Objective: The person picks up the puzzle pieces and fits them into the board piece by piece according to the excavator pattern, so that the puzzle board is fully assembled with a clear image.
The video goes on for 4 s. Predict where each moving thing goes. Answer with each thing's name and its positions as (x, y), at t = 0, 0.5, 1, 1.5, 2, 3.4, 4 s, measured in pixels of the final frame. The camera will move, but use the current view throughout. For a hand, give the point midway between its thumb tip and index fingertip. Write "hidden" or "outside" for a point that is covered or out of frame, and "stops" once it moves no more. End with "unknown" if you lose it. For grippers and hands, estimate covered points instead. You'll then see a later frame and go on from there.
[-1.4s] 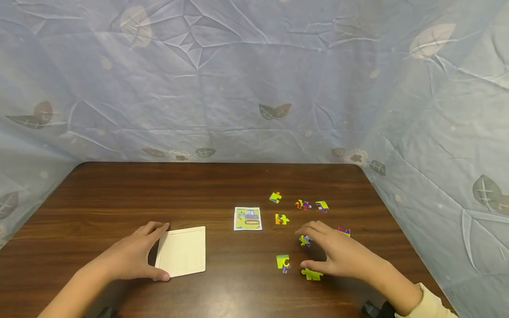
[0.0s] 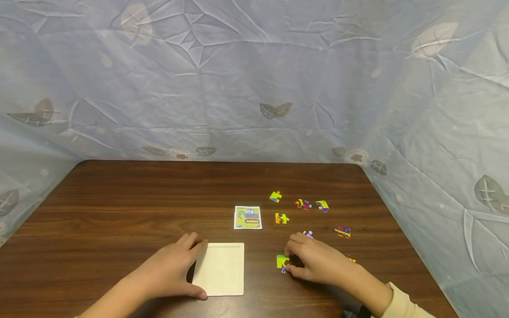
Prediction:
square wooden puzzle board: (219, 269) (247, 273) (260, 272) stops
green corner puzzle piece with excavator arm joint: (283, 262) (278, 259) (259, 259) (246, 258) stops
left hand: (209, 266) (235, 270) (247, 269) stops
right hand: (286, 263) (281, 260) (262, 258) (250, 257) stops

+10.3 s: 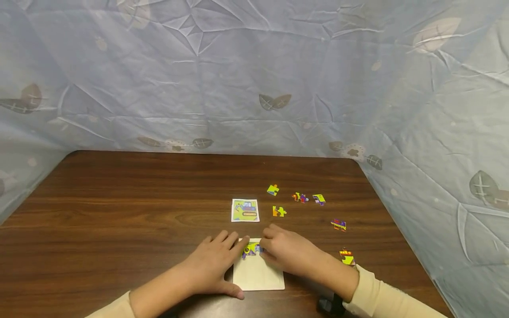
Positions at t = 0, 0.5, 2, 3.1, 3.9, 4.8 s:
right hand: (261, 252) (262, 252) (259, 251) (267, 244) (322, 200) (318, 201)

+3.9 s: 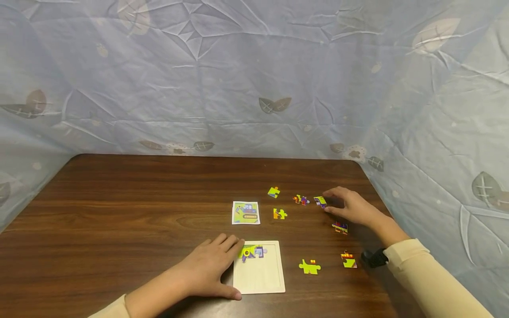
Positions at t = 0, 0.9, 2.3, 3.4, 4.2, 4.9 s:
green corner puzzle piece with purple cab rear: (321, 201) (320, 201) (332, 187) (304, 202) (276, 231) (270, 251)
right hand: (323, 202) (319, 203) (332, 189) (304, 205) (276, 235) (270, 253)

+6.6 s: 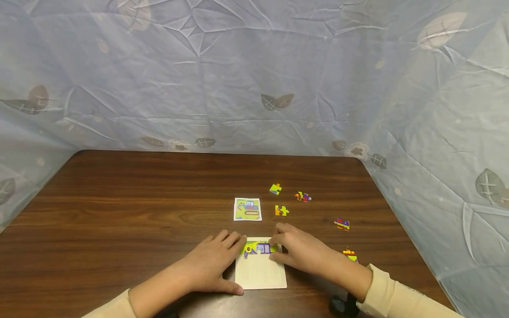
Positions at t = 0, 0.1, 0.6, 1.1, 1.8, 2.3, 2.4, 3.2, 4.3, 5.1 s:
green puzzle piece with orange edge: (282, 210) (282, 210) (282, 210) (282, 210) (282, 211) (287, 199) (287, 197) (284, 202) (250, 259) (244, 263)
right hand: (269, 251) (269, 251) (282, 223) (282, 211) (283, 212) (287, 201) (288, 199) (285, 203) (252, 259) (249, 265)

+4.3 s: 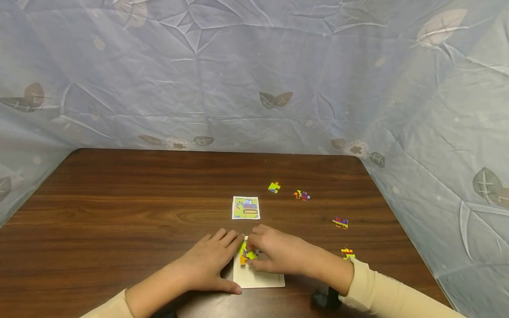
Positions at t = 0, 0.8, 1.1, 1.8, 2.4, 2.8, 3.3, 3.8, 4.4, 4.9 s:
right hand: (250, 257) (248, 264) (247, 264) (241, 264) (242, 263) (242, 262) (254, 238) (277, 189) stops

